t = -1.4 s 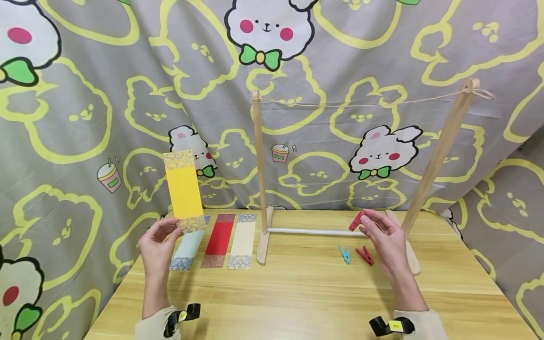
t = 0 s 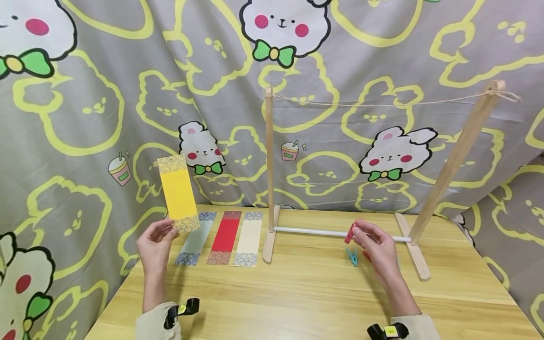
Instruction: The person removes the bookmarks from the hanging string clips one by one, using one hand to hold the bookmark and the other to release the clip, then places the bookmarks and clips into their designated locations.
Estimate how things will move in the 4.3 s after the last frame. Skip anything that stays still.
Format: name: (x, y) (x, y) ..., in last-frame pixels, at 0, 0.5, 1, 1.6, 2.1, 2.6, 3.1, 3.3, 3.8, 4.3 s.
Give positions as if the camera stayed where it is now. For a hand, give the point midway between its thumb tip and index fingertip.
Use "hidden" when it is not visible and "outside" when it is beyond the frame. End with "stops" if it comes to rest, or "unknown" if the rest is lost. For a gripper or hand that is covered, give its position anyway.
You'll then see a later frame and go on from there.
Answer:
yellow bookmark: (178, 194) (175, 199) (175, 206) (174, 211) (174, 219) (171, 224) (171, 231) (173, 233) (176, 237) (176, 238)
red clothespin: (350, 233) (347, 237) (343, 242) (342, 245) (339, 245) (337, 250) (333, 252) stops
left hand: (171, 227) (165, 232) (161, 234) (160, 240) (158, 245) (153, 250) (152, 256) (152, 258) (154, 259) (154, 254)
right hand: (357, 228) (353, 231) (350, 235) (348, 237) (343, 237) (339, 241) (333, 244) stops

